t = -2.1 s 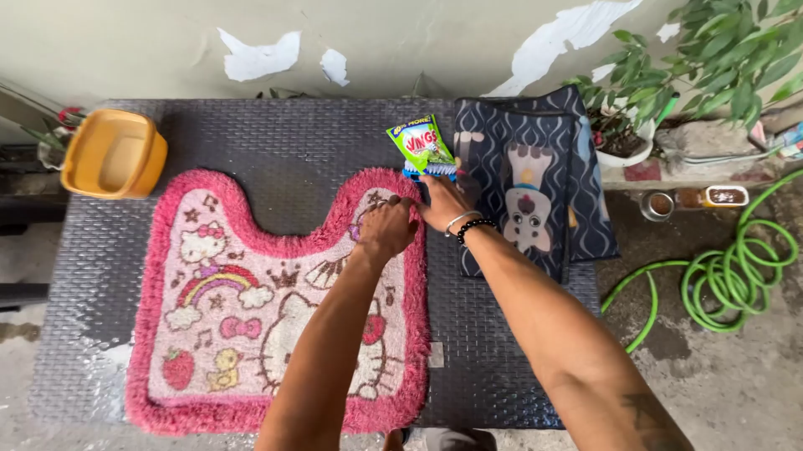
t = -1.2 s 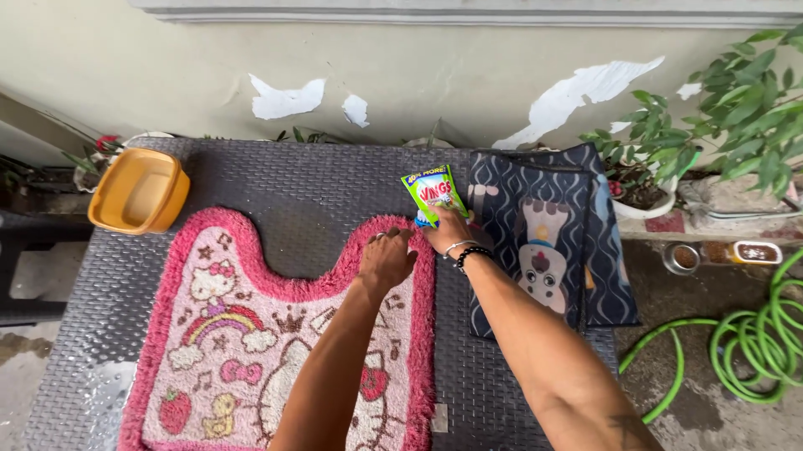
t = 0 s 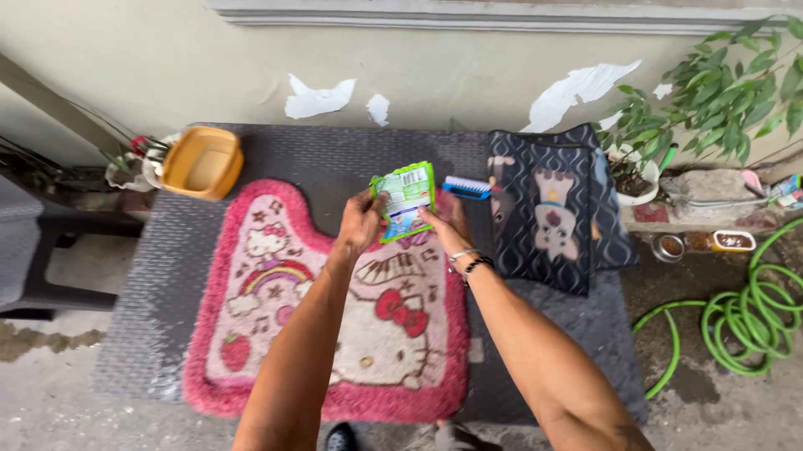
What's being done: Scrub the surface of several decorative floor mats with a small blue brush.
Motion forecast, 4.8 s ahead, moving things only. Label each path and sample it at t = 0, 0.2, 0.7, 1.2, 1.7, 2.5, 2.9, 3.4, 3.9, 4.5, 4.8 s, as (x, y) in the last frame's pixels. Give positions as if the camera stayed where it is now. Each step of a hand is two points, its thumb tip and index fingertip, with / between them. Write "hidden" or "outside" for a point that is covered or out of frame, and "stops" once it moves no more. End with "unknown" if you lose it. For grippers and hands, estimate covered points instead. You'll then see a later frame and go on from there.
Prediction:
green detergent packet: (405, 200) (392, 216) (400, 263) (422, 278) (435, 305) (476, 283) (467, 308) (470, 313) (494, 287) (464, 291) (456, 310)
left hand: (384, 193)/(391, 198) (373, 206)/(384, 212) (372, 258)/(379, 255) (396, 280)/(391, 281) (427, 305)/(415, 302) (398, 322)/(369, 274) (415, 309)/(423, 304) (419, 311)/(426, 310) (392, 318)/(395, 308) (422, 292)/(420, 277) (433, 284)/(440, 281)
right hand: (419, 206)/(445, 185) (404, 239)/(420, 217) (432, 263)/(422, 256) (446, 278)/(439, 264) (450, 292)/(439, 278) (490, 286)/(494, 279) (487, 301)/(487, 292) (491, 304)/(494, 299) (511, 284)/(515, 279) (484, 288)/(484, 280) (476, 309)/(476, 283)

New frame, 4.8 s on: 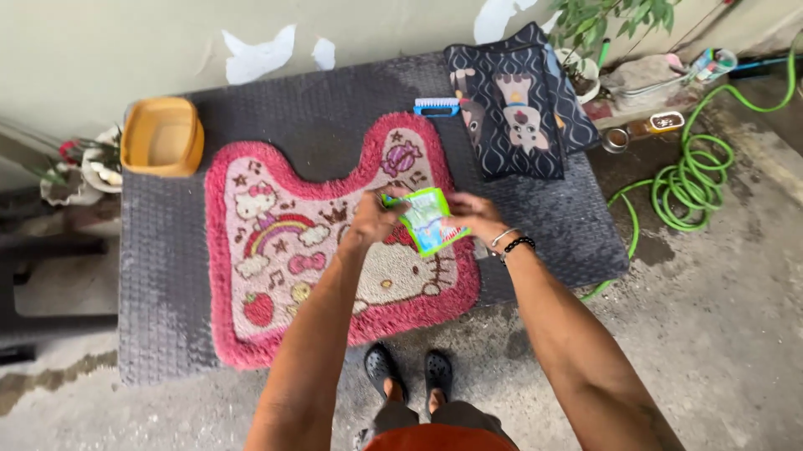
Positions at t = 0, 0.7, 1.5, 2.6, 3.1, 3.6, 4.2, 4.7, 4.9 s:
green detergent packet: (430, 220) (436, 206) (436, 186) (443, 254) (432, 287) (436, 272) (429, 215) (397, 183) (392, 201)
left hand: (406, 203)/(412, 200) (422, 209)/(416, 210) (396, 217)/(396, 215) (398, 248)/(404, 254) (372, 275)/(372, 275) (371, 277)/(374, 275) (386, 226)/(391, 218) (350, 216)/(357, 213) (349, 218)/(355, 214)
right hand: (448, 215)/(444, 195) (440, 196)/(447, 192) (438, 198)/(443, 186) (427, 247)/(434, 251) (423, 275)/(438, 277) (433, 258)/(439, 263) (429, 200)/(430, 202) (396, 169)/(407, 178) (387, 186)/(392, 191)

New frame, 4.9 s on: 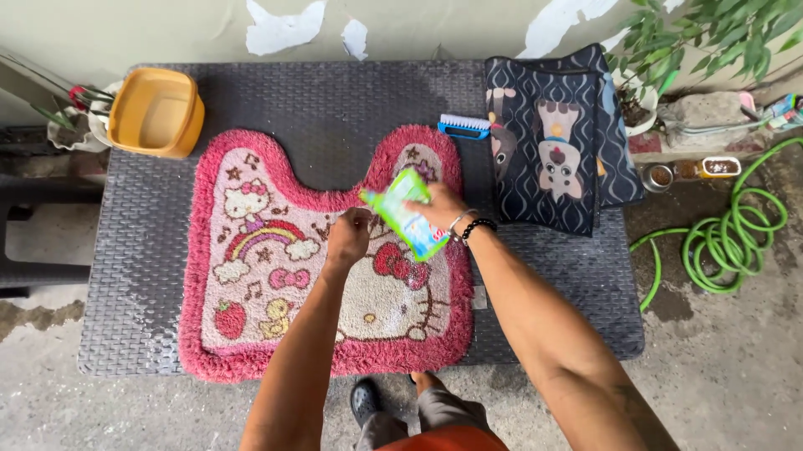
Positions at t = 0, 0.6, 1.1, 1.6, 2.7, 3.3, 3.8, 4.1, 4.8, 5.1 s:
green detergent packet: (412, 213) (442, 239) (431, 246) (434, 236) (413, 200) (421, 142) (424, 99) (460, 69) (491, 85) (484, 86)
left hand: (362, 222)/(368, 217) (415, 225)/(415, 219) (404, 234)/(402, 231) (402, 233)/(401, 227) (382, 210)/(388, 210) (407, 162)/(402, 170) (394, 154)/(396, 151) (393, 168)/(399, 162) (406, 178)/(411, 173) (421, 170)/(421, 157)
right hand: (409, 196)/(414, 201) (443, 224)/(445, 227) (434, 229)/(435, 226) (435, 205)/(440, 211) (414, 195)/(421, 194) (427, 156)/(429, 157) (439, 117)/(437, 111) (470, 87)/(469, 80) (507, 107)/(509, 110) (490, 116)/(495, 115)

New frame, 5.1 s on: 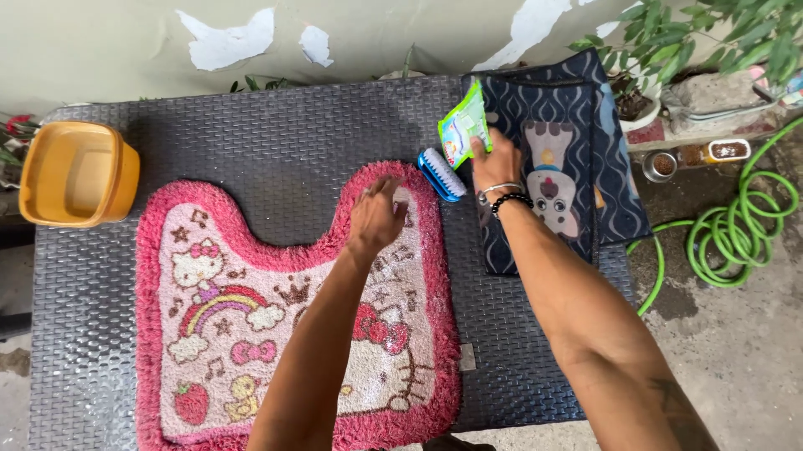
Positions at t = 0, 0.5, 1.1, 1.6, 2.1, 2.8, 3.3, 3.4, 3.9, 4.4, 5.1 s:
small blue scrub brush: (440, 174) (441, 172) (379, 175) (191, 295) (75, 356) (97, 204) (85, 175) (86, 179) (110, 179) (280, 252) (376, 263)
left hand: (399, 205)/(399, 188) (390, 198)/(391, 179) (367, 203)/(350, 173) (228, 251)/(187, 221) (146, 292)/(111, 278) (126, 239)/(109, 213) (150, 216)/(161, 187) (146, 211)/(159, 195) (147, 223)/(145, 209) (297, 260)/(297, 233) (359, 272)/(347, 225)
right hand: (474, 139)/(480, 136) (444, 193)/(461, 187) (403, 180)/(407, 156) (264, 248)/(254, 216) (169, 306)/(162, 279) (170, 198)/(180, 167) (171, 186)/(172, 162) (170, 190)/(182, 165) (192, 183)/(193, 177) (331, 234)/(344, 231) (390, 258)/(410, 241)

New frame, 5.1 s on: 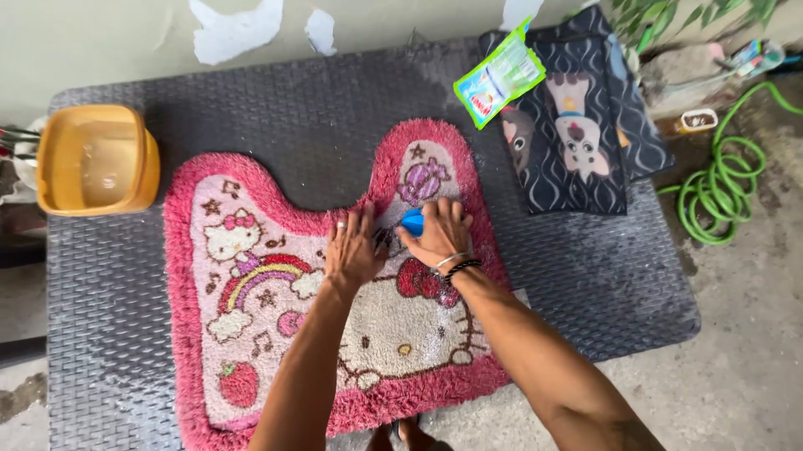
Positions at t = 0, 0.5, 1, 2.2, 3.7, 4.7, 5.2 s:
small blue scrub brush: (414, 223) (433, 186) (439, 161) (430, 142) (373, 176) (397, 164) (427, 150)
left hand: (386, 249)/(369, 205) (391, 245)/(370, 194) (391, 210)/(371, 178) (402, 205)/(378, 175) (391, 217)/(372, 182) (389, 193)/(382, 163) (402, 207)/(390, 172)
right hand: (414, 232)/(431, 215) (408, 199)/(430, 186) (413, 174)/(437, 164) (414, 151)/(440, 146) (361, 176)/(387, 172) (382, 169)/(409, 165) (407, 150)/(434, 146)

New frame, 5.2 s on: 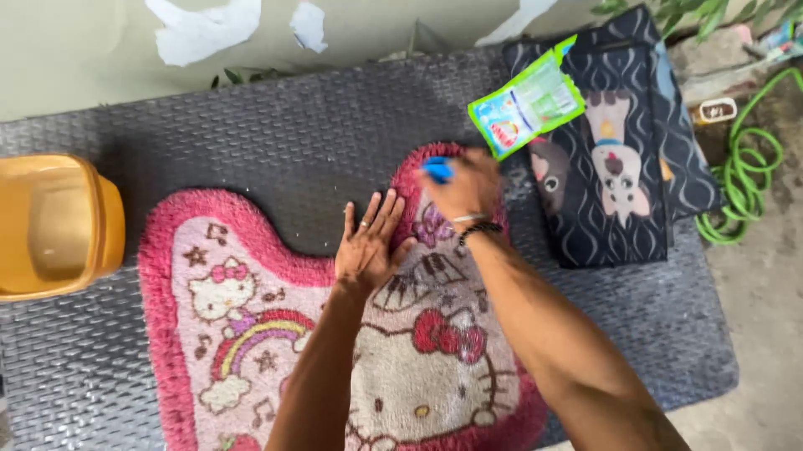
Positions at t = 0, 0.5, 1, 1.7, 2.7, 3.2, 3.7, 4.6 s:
small blue scrub brush: (439, 170) (460, 156) (476, 170) (434, 185) (392, 186) (379, 188) (453, 169) (374, 208)
left hand: (412, 241)/(396, 197) (409, 235)/(391, 193) (410, 237)/(382, 193) (408, 230)/(376, 191) (404, 240)/(376, 202) (406, 233)/(381, 196) (406, 230)/(379, 191) (395, 234)/(366, 192)
right hand: (416, 170)/(447, 165) (438, 163)/(472, 158) (445, 179)/(473, 174) (417, 183)/(452, 181) (373, 198)/(403, 187) (367, 193)/(398, 186) (436, 174)/(469, 175) (359, 220)/(380, 200)

